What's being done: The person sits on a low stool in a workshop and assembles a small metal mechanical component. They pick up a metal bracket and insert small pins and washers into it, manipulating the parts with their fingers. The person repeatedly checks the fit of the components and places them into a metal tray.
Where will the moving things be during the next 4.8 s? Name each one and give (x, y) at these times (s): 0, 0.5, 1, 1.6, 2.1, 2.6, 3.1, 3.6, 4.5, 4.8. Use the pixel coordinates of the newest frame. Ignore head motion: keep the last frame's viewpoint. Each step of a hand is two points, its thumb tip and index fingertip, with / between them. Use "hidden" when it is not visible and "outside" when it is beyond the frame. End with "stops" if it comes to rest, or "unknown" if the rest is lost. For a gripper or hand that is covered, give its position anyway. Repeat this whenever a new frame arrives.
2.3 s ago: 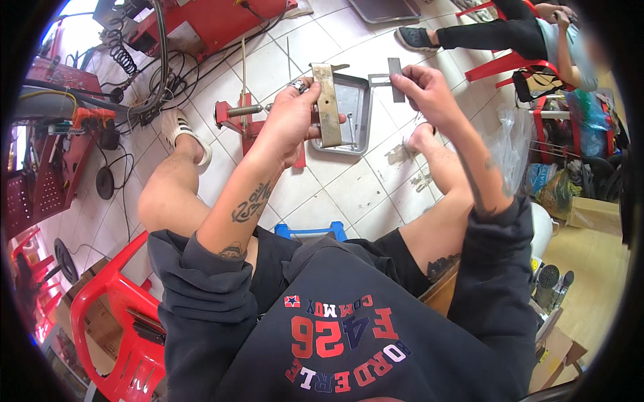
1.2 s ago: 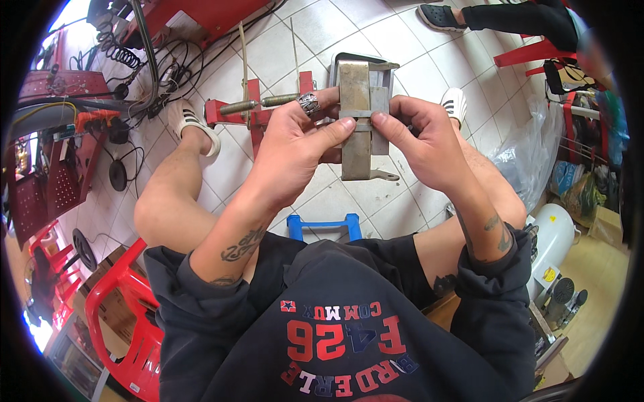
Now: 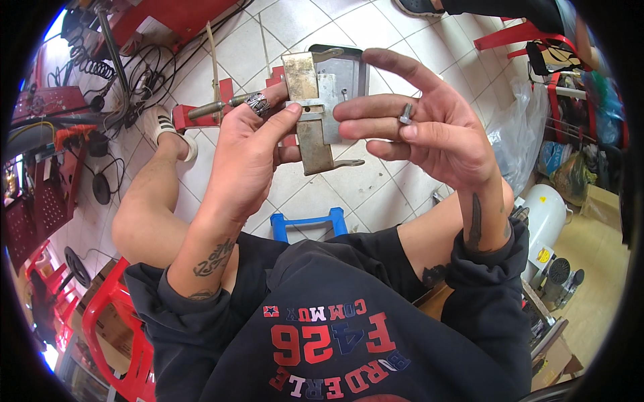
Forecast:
brass-colored U-shaped metal bracket: (308, 113) (308, 112) (310, 111) (319, 120) (319, 125) stops
silver slotted T-shaped metal plate: (327, 108) (326, 106) (326, 104) (338, 92) (336, 88) (334, 93) (337, 95) (340, 98) (344, 144) (345, 144)
short silver hex bolt: (406, 115) (427, 94) hidden hidden (317, 115) (319, 119) hidden hidden (324, 128) (327, 126)
left hand: (295, 103)/(312, 88) (299, 96)/(301, 81) (297, 98)/(302, 89) (296, 105)/(310, 94) (306, 113)/(298, 86) (308, 115)/(291, 79) (313, 121)/(302, 92) (315, 126)/(312, 105) (313, 120)/(314, 104) (312, 120)/(315, 105)
right hand: (406, 125)/(362, 52) (419, 92)/(372, 69) (457, 59)/(424, 51) (339, 127)/(333, 113) (334, 119)/(332, 104) (336, 126)/(331, 111) (338, 132)/(333, 117) (332, 134)/(336, 118) (344, 132)/(331, 117) (346, 133)/(332, 116)

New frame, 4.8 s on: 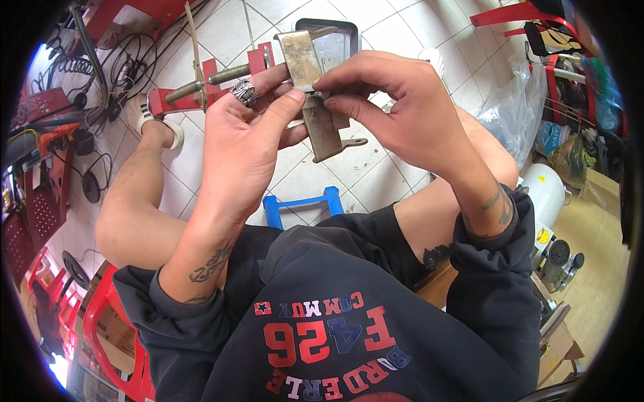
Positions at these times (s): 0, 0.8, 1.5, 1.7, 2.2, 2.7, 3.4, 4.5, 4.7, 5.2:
brass-colored U-shaped metal bracket: (311, 96) (310, 98) (311, 95) (308, 93) (309, 97) (314, 100) (312, 98) (237, 62) stops
silver slotted T-shaped metal plate: (339, 117) (338, 108) (331, 75) (325, 69) (328, 68) (329, 68) (331, 66) (262, 48) (267, 47) (256, 48)
left hand: (299, 89)/(304, 73) (296, 86)/(296, 73) (300, 89)/(299, 71) (296, 89)/(294, 70) (298, 89)/(300, 73) (305, 93)/(300, 75) (301, 93)/(295, 70) (212, 59)/(213, 43) (214, 58)/(214, 45) (216, 55)/(219, 48)
right hand: (340, 103)/(324, 84) (335, 94)/(326, 79) (335, 103)/(334, 88) (338, 94)/(337, 78) (338, 105)/(334, 87) (337, 106)/(336, 89) (339, 105)/(328, 91) (344, 97)/(345, 97) (337, 100)/(340, 100) (320, 102)/(325, 99)

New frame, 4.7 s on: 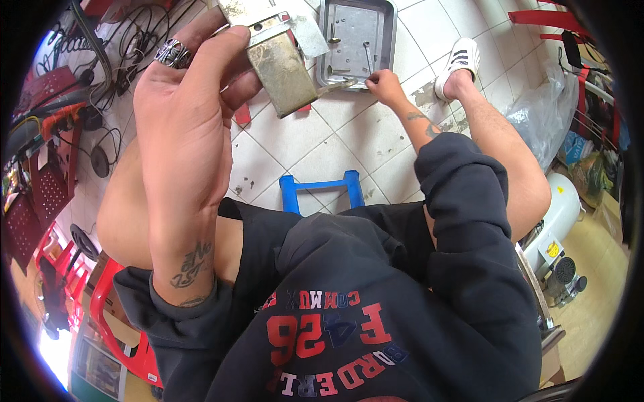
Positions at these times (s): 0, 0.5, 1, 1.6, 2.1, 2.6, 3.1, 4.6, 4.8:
brass-colored U-shaped metal bracket: (265, 40) (261, 39) (275, 33) (341, 77) (333, 96) (338, 71) (342, 81) (274, 44) (272, 45)
silver slotted T-shaped metal plate: (302, 22) (287, 23) (307, 21) (380, 102) (379, 97) (378, 92) hidden (300, 32) (298, 33)
slim silver bolt: hidden hidden (408, 13) (354, 66) (354, 68) (354, 71) hidden hidden hidden
left hand: (230, 34)/(230, 17) (233, 30)/(237, 21) (261, 24)/(264, 9) (330, 67)/(323, 41) (301, 70)/(312, 45) (312, 66)/(319, 40) (334, 76)/(330, 52) (249, 44)/(246, 29) (249, 44)/(246, 29)
right hand: (366, 81)/(369, 80) (347, 80)/(352, 78) (402, 20)/(404, 15) (378, 71)/(361, 44) (396, 60)/(391, 66) (382, 83)/(375, 67) (365, 85)/(364, 72) (378, 67)/(379, 61) (371, 68)/(371, 59)

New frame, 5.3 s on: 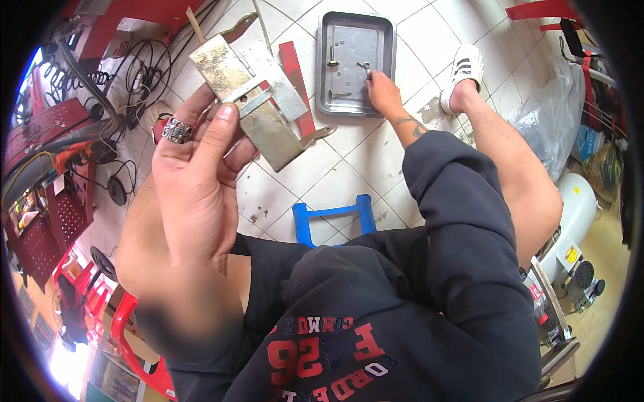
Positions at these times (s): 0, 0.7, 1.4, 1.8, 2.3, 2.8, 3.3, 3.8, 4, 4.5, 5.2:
brass-colored U-shaped metal bracket: (248, 102) (262, 98) (321, 133) (328, 142) (324, 142) (347, 144) (370, 164) (358, 162) (361, 167) (372, 164) (356, 165)
silver slotted T-shaped metal plate: (274, 84) (291, 79) (341, 129) (369, 160) (361, 158) (377, 165) (392, 175) (388, 174) (386, 174) (389, 162) (375, 133)
small steel hex bolt: hidden outside (338, 156) (330, 144) hidden hidden hidden hidden hidden hidden hidden
left hand: (221, 110)/(223, 84) (240, 100)/(245, 76) (284, 129)/(299, 98) (301, 140)/(305, 106) (302, 135)/(306, 109) (332, 144)/(329, 118) (361, 160)/(365, 146) (344, 161)/(345, 134) (347, 162)/(349, 137) (363, 163)/(367, 147) (345, 166)/(348, 138)
right hand: (367, 82)/(371, 83) (399, 1)/outside (360, 150)/(343, 130) (349, 143)/(336, 124) (352, 144)/(335, 136) (377, 144)/(354, 137) (387, 167)/(376, 155) (390, 175)/(363, 161) (394, 173)/(364, 162) (393, 171)/(381, 156) (380, 179)/(370, 166)

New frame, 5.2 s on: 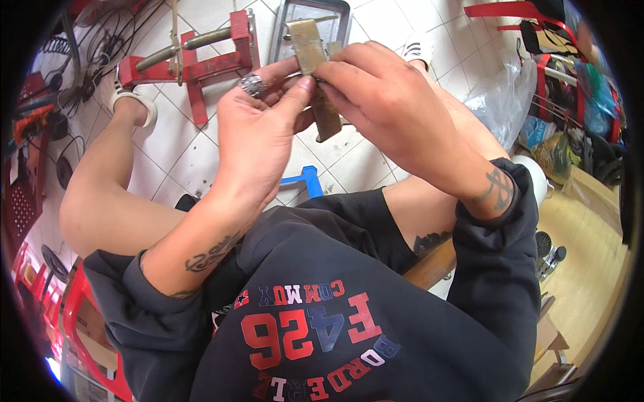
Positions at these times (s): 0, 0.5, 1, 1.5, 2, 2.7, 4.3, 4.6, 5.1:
brass-colored U-shaped metal bracket: (316, 80) (319, 79) (320, 79) (319, 77) (313, 75) (301, 56) (295, 58) (301, 61) (304, 65)
silver slotted T-shaped metal plate: (335, 52) hidden hidden hidden (342, 93) (325, 50) (324, 55) (328, 62) (327, 102)
small steel hex bolt: hidden (321, 75) (319, 72) (317, 70) (315, 68) (316, 54) (306, 58) stops
left hand: (307, 76)/(310, 60) (302, 69)/(305, 52) (301, 70)/(305, 54) (295, 68)/(304, 51) (297, 65)/(295, 51) (286, 43)/(281, 19) (312, 68)/(303, 23) (322, 73)/(313, 29) (330, 77)/(290, 16)
right hand: (339, 92)/(331, 76) (336, 82)/(336, 67) (332, 84)/(342, 67) (327, 88)/(325, 66) (345, 83)/(326, 58) (333, 65)/(341, 47) (327, 69)/(329, 52) (331, 75)/(325, 60) (345, 89)/(343, 80)

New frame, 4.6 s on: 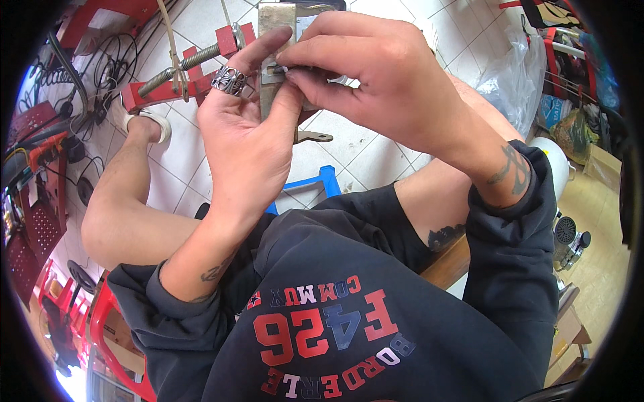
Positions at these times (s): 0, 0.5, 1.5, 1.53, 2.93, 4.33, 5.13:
brass-colored U-shaped metal bracket: (277, 70) (283, 73) (275, 66) (275, 66) (287, 70) (274, 53) (267, 38)
silver slotted T-shaped metal plate: (304, 66) (311, 105) (301, 67) (302, 65) (303, 81) hidden hidden
small steel hex bolt: (279, 69) (280, 69) (281, 69) (283, 69) (296, 78) hidden hidden
left hand: (299, 79)/(284, 35) (309, 81)/(262, 27) (294, 81)/(256, 35) (294, 80)/(255, 33) (300, 84)/(279, 37) (279, 81)/(262, 25) (271, 67)/(260, 14)
right hand: (305, 79)/(296, 65) (325, 90)/(321, 82) (291, 93)/(316, 57) (292, 96)/(307, 58) (295, 72)/(318, 61) (286, 69)/(303, 54) (281, 53)/(291, 42)

